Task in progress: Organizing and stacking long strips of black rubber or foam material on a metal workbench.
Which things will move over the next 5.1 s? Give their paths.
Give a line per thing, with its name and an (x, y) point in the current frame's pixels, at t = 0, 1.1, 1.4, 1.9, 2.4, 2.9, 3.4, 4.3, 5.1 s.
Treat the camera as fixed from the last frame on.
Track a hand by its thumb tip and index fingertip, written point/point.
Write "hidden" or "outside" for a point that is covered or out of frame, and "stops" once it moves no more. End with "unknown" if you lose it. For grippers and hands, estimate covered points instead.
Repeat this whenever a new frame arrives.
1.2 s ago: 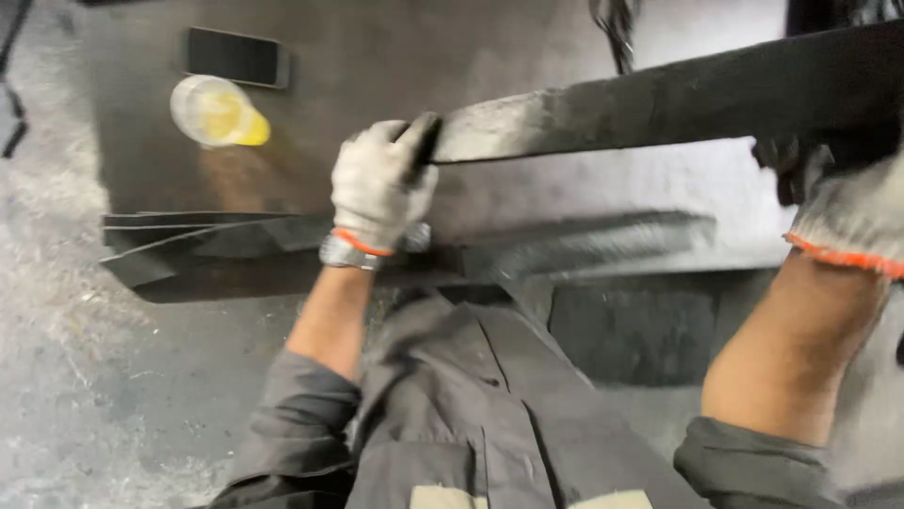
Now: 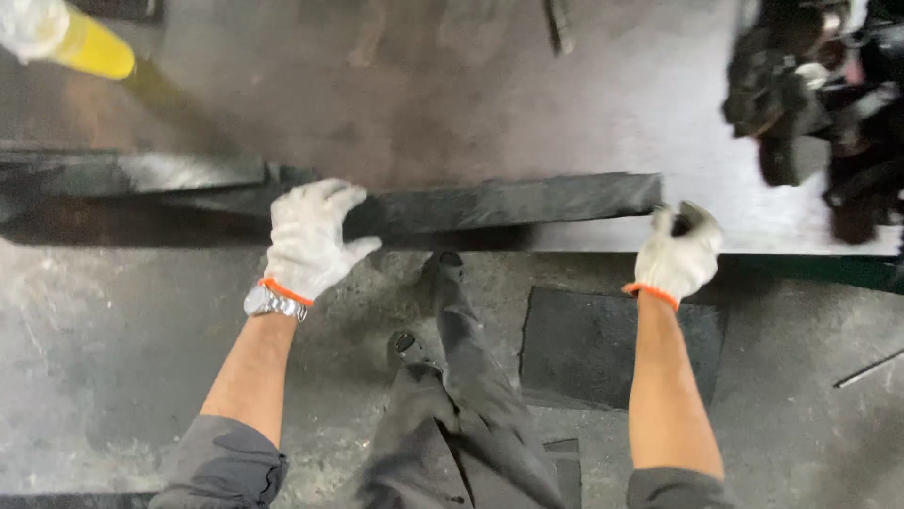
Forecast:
left hand: (374, 246)/(360, 193) (293, 197)/(251, 185) (298, 201)/(261, 188) (303, 193)/(258, 176) (309, 187)/(256, 162) (312, 184)/(253, 153) (311, 172)/(239, 140) (290, 159)/(189, 139) (256, 153)/(172, 139)
right hand: (672, 204)/(694, 240) (399, 165)/(399, 158) (360, 179)/(371, 172) (361, 165)/(361, 162) (357, 159)/(357, 154) (350, 157)/(353, 152) (355, 155)/(359, 149) (359, 158)/(362, 151) (351, 163)/(359, 156)

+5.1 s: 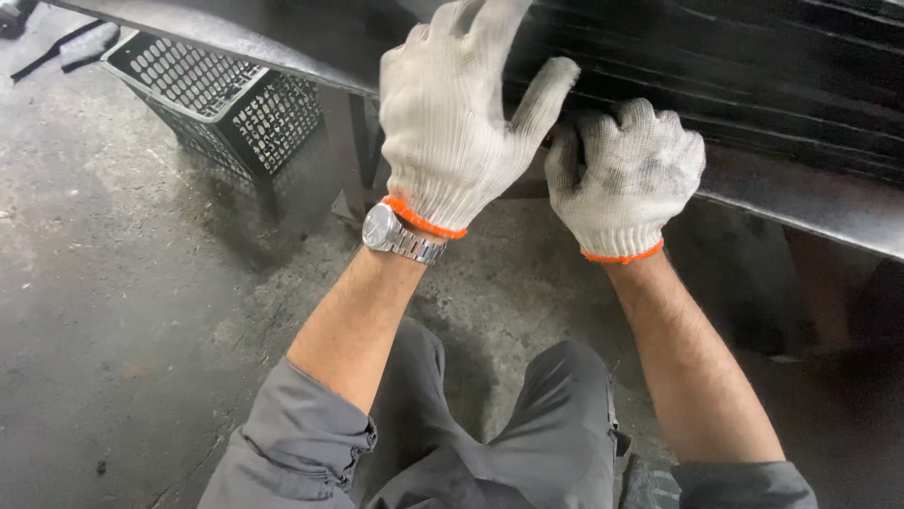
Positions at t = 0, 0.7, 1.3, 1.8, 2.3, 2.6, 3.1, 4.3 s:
stack of black rubber strips: (720, 73) (720, 73) (720, 73) (720, 73) (663, 292) (704, 258) (730, 76) outside
left hand: (568, 68)/outside (556, 43)/outside (478, 335)/(466, 218) outside (736, 178)/(652, 154) (815, 169)/(706, 146) (689, 39)/(680, 53) outside
right hand: (571, 142)/(589, 143) (554, 148)/(575, 149) (511, 374)/(538, 347) (735, 481)/(679, 428) (658, 332)/(623, 305) (662, 280)/(624, 255) (834, 78)/(753, 53) outside

